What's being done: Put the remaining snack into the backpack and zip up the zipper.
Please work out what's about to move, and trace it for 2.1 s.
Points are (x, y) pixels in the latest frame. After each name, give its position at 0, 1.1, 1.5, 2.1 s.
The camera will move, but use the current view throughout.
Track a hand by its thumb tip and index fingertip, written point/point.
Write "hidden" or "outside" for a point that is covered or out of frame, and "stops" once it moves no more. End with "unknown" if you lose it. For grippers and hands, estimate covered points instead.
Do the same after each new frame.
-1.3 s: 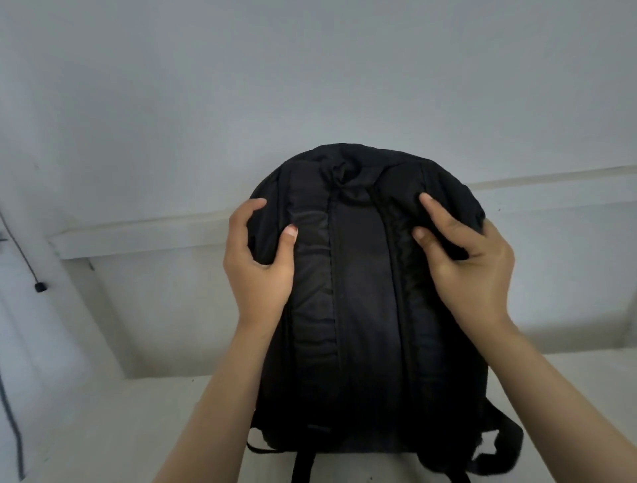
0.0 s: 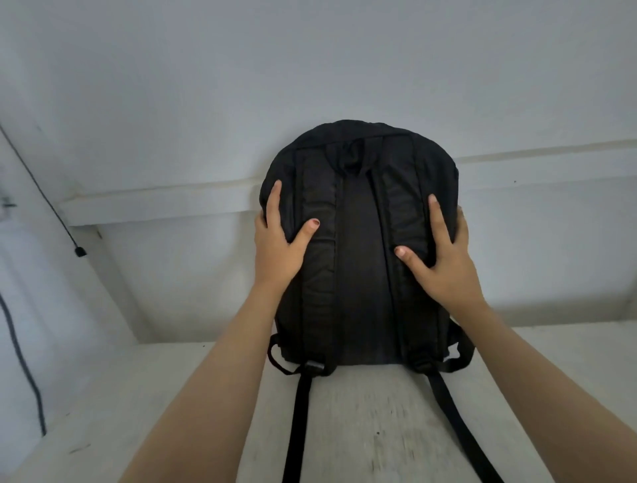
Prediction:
left hand: (316, 216)/(275, 177) (318, 297)/(276, 251) (319, 304)/(279, 254) (289, 401)/(256, 359)
right hand: (398, 245)/(437, 191) (412, 294)/(458, 242) (413, 293)/(459, 240) (452, 360)/(469, 334)

